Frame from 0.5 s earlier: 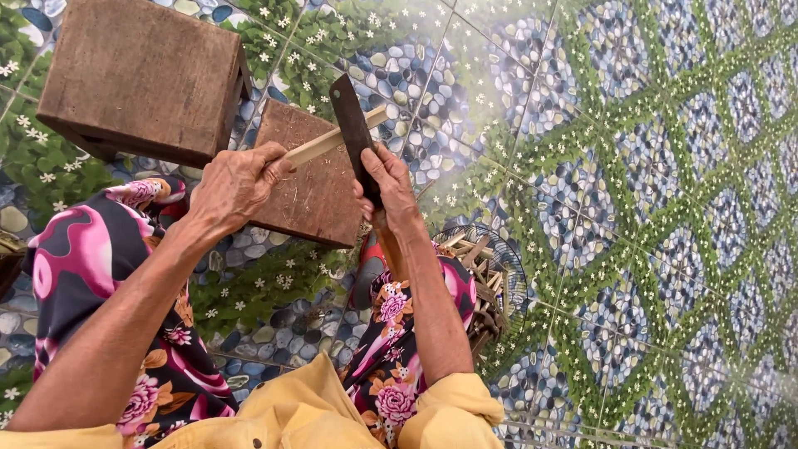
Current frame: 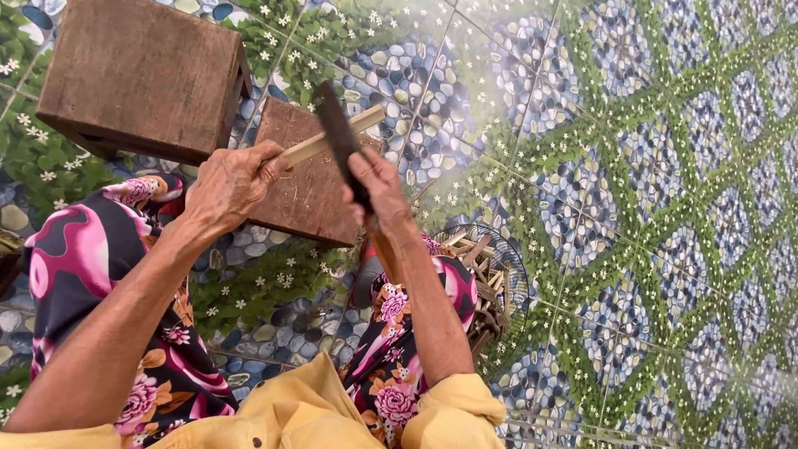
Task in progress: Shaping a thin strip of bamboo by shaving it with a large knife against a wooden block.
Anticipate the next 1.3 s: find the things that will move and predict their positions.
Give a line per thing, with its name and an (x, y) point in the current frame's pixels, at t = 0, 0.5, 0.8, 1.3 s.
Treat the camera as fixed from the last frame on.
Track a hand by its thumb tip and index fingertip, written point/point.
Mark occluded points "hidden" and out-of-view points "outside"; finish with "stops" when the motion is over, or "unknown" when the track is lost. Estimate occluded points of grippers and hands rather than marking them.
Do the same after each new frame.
thin bamboo strip: (324, 141) (325, 136) (313, 109) (318, 107)
large knife with wooden handle: (350, 162) (399, 153) (393, 155) (387, 155)
left hand: (283, 159)/(280, 164) (289, 155)/(284, 166) (290, 135)/(286, 159) (291, 132)/(291, 154)
right hand: (358, 151)/(349, 154) (401, 137)/(392, 144) (398, 139)/(389, 148) (390, 141)/(383, 151)

